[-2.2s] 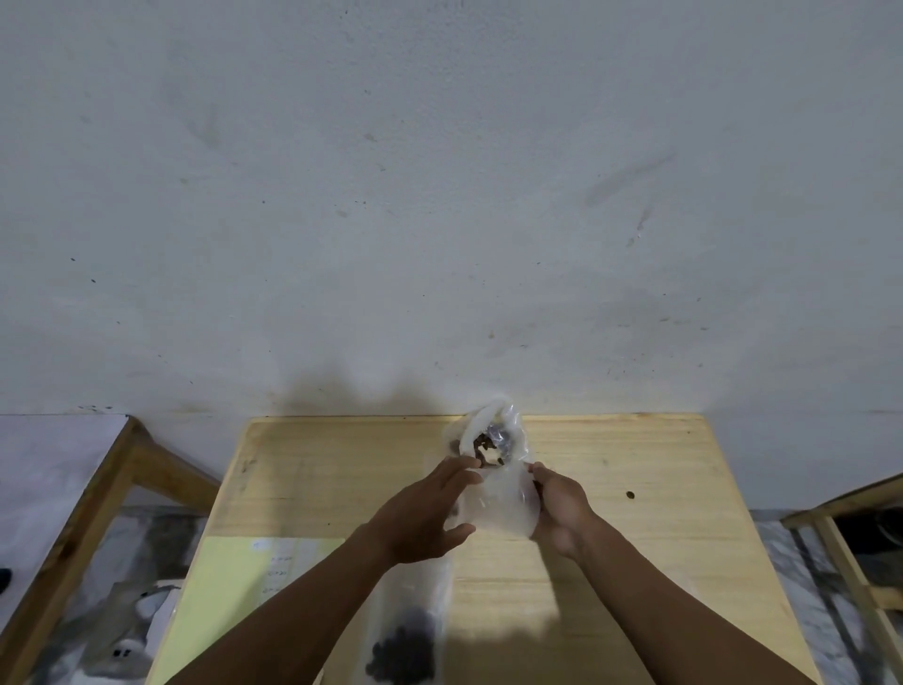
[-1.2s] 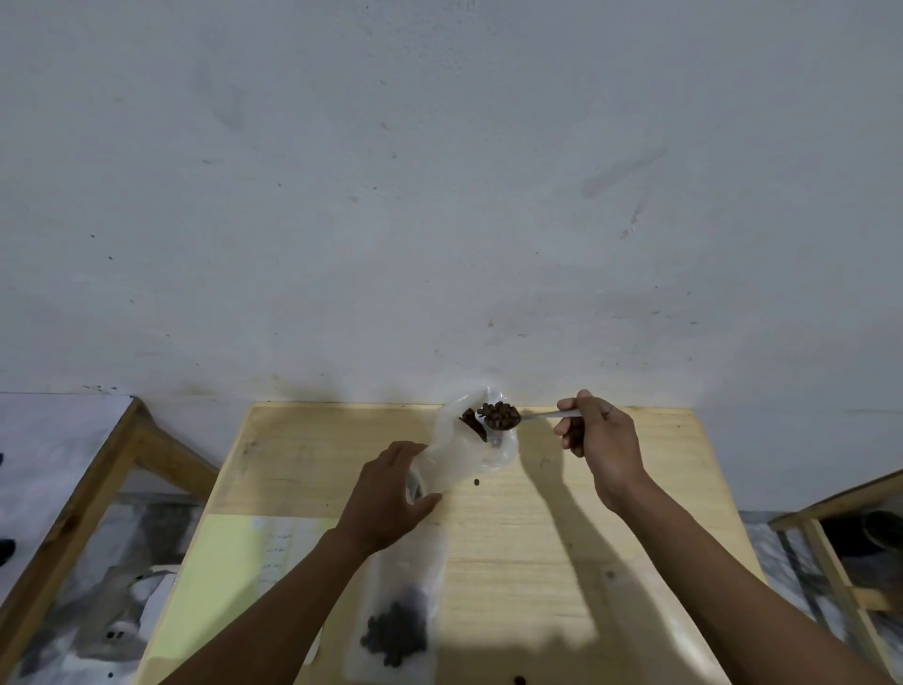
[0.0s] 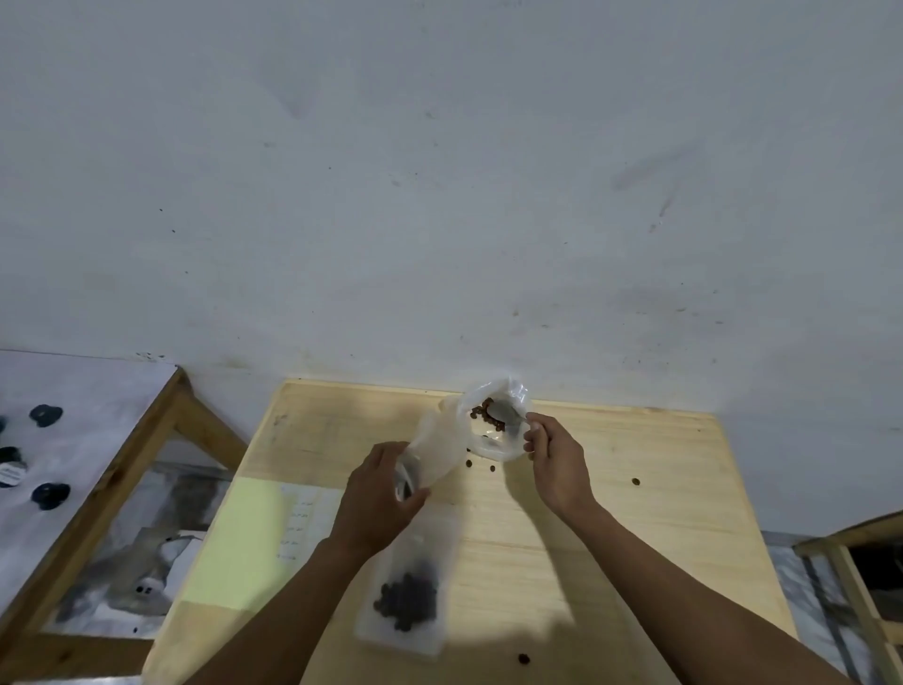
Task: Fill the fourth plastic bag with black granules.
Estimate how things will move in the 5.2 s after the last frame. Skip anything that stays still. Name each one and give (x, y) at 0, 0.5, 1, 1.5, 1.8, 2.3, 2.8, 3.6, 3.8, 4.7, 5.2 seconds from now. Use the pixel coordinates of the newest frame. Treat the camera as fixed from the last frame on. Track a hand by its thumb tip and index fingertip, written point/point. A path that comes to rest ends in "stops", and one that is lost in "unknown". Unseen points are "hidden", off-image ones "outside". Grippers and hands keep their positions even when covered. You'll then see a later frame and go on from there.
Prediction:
clear zip plastic bag: (430, 449) (429, 432) (460, 431) (507, 424) (517, 449) (514, 447) (492, 464) (469, 489) (439, 506) (405, 566) (407, 560)
metal spoon: (516, 418) (540, 462) (535, 489) (538, 497) stops
left hand: (432, 490)/(408, 447) (447, 463)/(412, 429) (475, 467)/(444, 425) (515, 466)/(489, 409) (470, 445)/(474, 436) (472, 436)/(467, 421) (483, 433)/(468, 444) (446, 443)/(432, 457) (416, 445)/(410, 460) (396, 587)/(391, 560) (425, 540)/(421, 491)
right hand: (540, 426)/(522, 424) (595, 438)/(565, 454) (576, 471)/(560, 490) (523, 422)/(520, 412) (552, 406)/(541, 395) (541, 407)/(530, 408) (510, 439)/(516, 435) (489, 441)/(527, 450) (473, 448)/(484, 467) (413, 604)/(437, 569) (515, 564)/(529, 536)

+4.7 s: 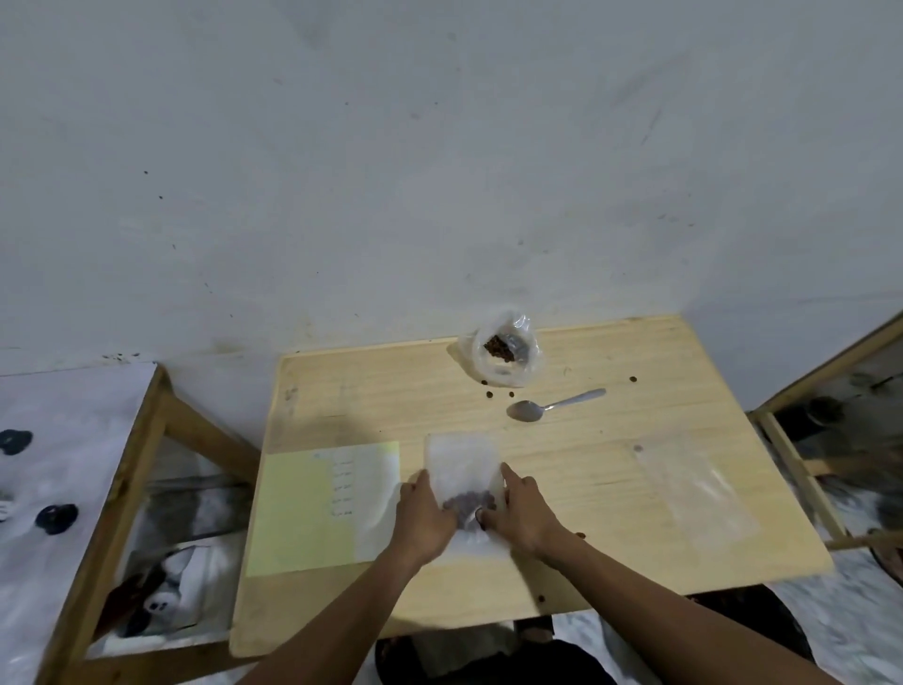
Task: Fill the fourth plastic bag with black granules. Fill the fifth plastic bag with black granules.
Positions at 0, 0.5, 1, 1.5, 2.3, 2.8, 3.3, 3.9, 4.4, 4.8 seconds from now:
clear zip plastic bag: (694, 489) (694, 489) (693, 471) (663, 443) (501, 346) (489, 326) (494, 368) (501, 368) (512, 382) (513, 351)
left hand: (463, 505)/(442, 491) (480, 460)/(463, 421) (657, 480)/(644, 472) (622, 418)/(623, 427) (472, 314)/(475, 317) (474, 336)/(473, 342) (479, 365)/(481, 358) (475, 377)/(466, 335) (495, 372)/(498, 384) (519, 392)/(488, 342)
right hand: (480, 517)/(490, 486) (560, 462)/(563, 439) (704, 479)/(717, 457) (666, 433)/(675, 441) (515, 327)/(506, 344) (484, 355)/(485, 366) (496, 367)/(504, 379) (522, 348)/(521, 350) (526, 336)/(532, 345) (540, 333)/(546, 346)

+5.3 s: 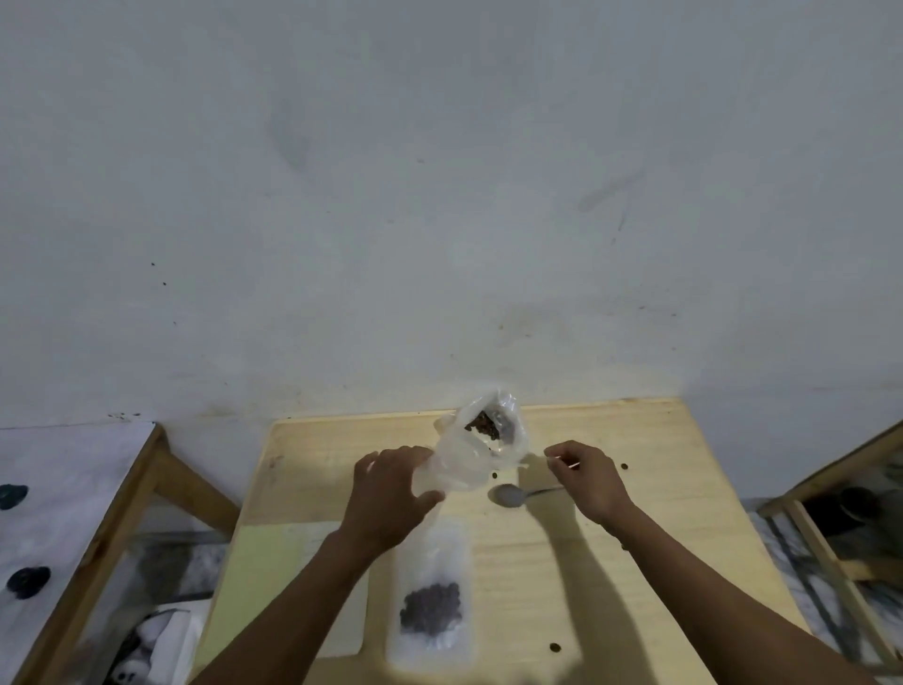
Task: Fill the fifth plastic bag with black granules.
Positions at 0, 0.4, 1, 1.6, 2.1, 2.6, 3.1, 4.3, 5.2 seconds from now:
clear zip plastic bag: (454, 466) (465, 487) (490, 474) (497, 471) (513, 474) (506, 461) (484, 448) (477, 444) (484, 476)
metal spoon: (536, 491) (538, 490) (531, 435) (531, 412) (543, 418) (520, 439) (528, 425) (533, 402) (516, 442)
open crumpled supply bag of granules: (488, 427) (488, 427) (488, 427) (506, 390) (520, 387) (511, 373) stops
left hand: (445, 488)/(431, 452) (458, 513)/(445, 472) (468, 490)/(477, 457) (470, 488)/(480, 452) (488, 482)/(496, 447) (479, 471)/(489, 439) (467, 472)/(464, 434) (476, 471)/(458, 443) (471, 494)/(469, 460)
right hand: (554, 461)/(546, 461) (554, 489)/(549, 481) (562, 455)/(542, 442) (543, 435)/(530, 420) (562, 435)/(550, 425) (546, 446)/(527, 447) (564, 423)/(544, 427) (559, 394)/(540, 399) (532, 456)/(525, 444)

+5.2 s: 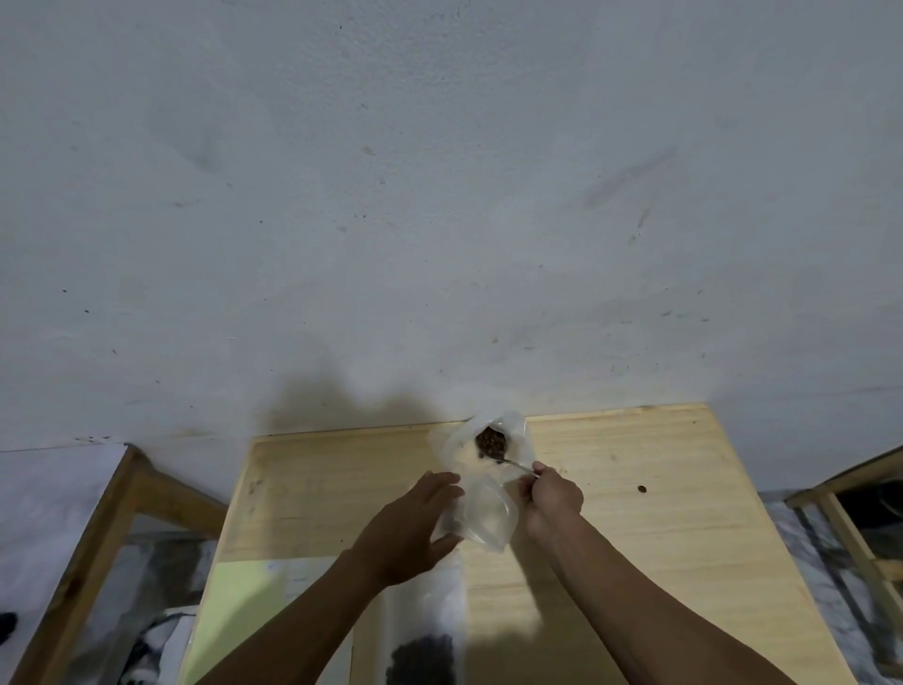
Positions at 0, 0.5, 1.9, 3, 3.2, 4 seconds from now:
clear zip plastic bag: (478, 511) (473, 497) (475, 471) (469, 515) (470, 514) (492, 496)
metal spoon: (516, 465) (513, 454) (520, 457) (532, 451) (539, 453) (559, 466)
left hand: (463, 535)/(462, 490) (464, 525)/(456, 477) (474, 501)/(459, 480) (466, 542)/(456, 501) (468, 543)/(460, 498) (483, 524)/(473, 485)
right hand: (535, 481)/(527, 467) (541, 465)/(531, 461) (548, 447)/(526, 454) (551, 473)/(543, 458) (563, 474)/(552, 462) (605, 466)/(585, 468)

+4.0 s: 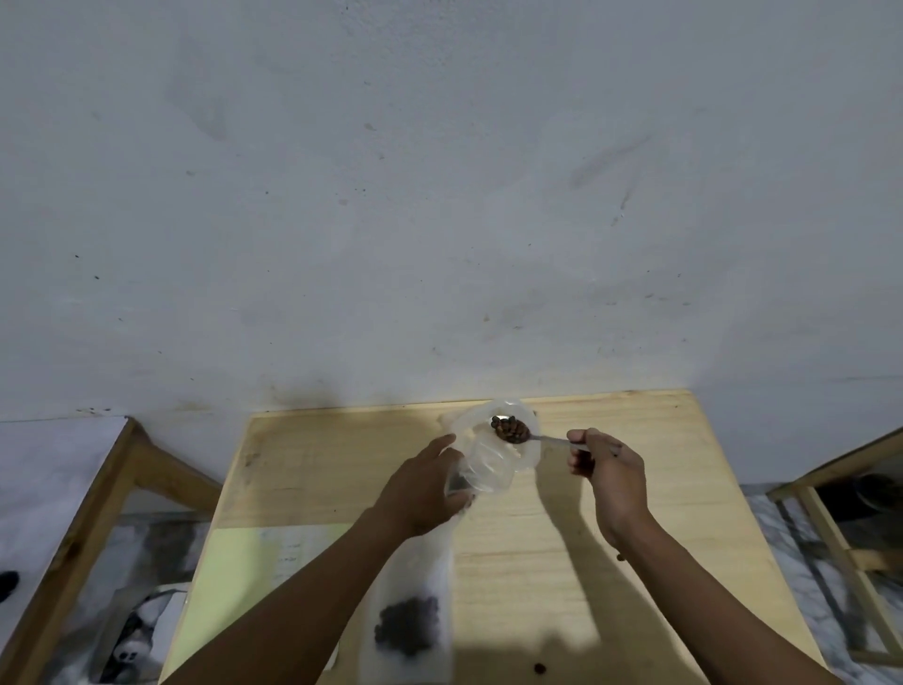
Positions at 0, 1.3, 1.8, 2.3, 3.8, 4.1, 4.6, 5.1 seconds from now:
clear zip plastic bag: (480, 468) (483, 481) (471, 490) (475, 458) (472, 490) (472, 493) (474, 465) (471, 461)
metal spoon: (543, 439) (513, 447) (518, 426) (527, 440) (520, 435) (527, 426) (527, 438) (543, 442)
open crumpled supply bag of granules: (497, 428) (497, 428) (490, 421) (491, 424) (490, 432) (492, 425) (473, 429) (473, 429)
left hand: (471, 493)/(462, 457) (476, 508)/(467, 471) (459, 516)/(454, 482) (470, 481)/(455, 448) (464, 514)/(457, 487) (465, 517)/(460, 485) (472, 485)/(456, 448) (465, 489)/(450, 462)
right hand: (587, 440)/(568, 441) (534, 466)/(528, 462) (540, 452)/(536, 444) (565, 446)/(545, 447) (530, 456)/(535, 447) (537, 453)/(536, 443) (559, 456)/(542, 449) (594, 427)/(568, 431)

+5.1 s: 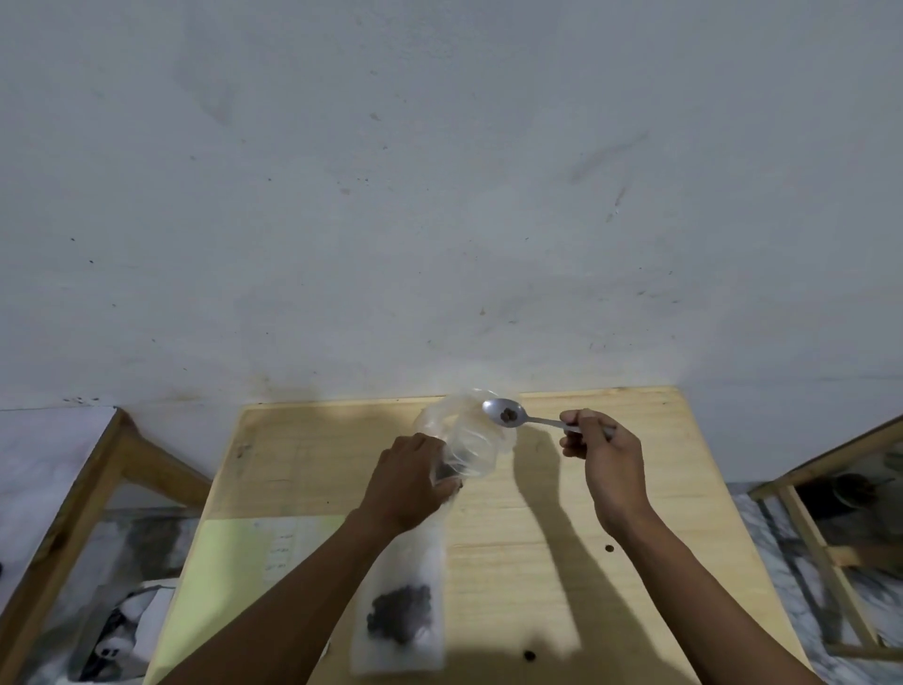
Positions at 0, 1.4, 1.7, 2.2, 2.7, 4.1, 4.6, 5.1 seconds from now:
clear zip plastic bag: (466, 452) (433, 476) (444, 472) (472, 484) (482, 470) (428, 448) (415, 468) (407, 471)
metal spoon: (543, 421) (527, 514) (513, 537) stops
left hand: (459, 479)/(445, 454) (441, 504)/(415, 479) (453, 491)/(427, 463) (438, 466)/(442, 443) (432, 487)/(441, 501) (374, 408)/(381, 414) (407, 425)/(401, 438) (395, 429)/(385, 442)
right hand: (586, 419)/(561, 422) (559, 491)/(556, 495) (524, 459)/(527, 455) (506, 429)/(498, 428) (514, 405)/(507, 408) (472, 449)/(473, 457) (427, 434)/(428, 412) (422, 434)/(424, 433)

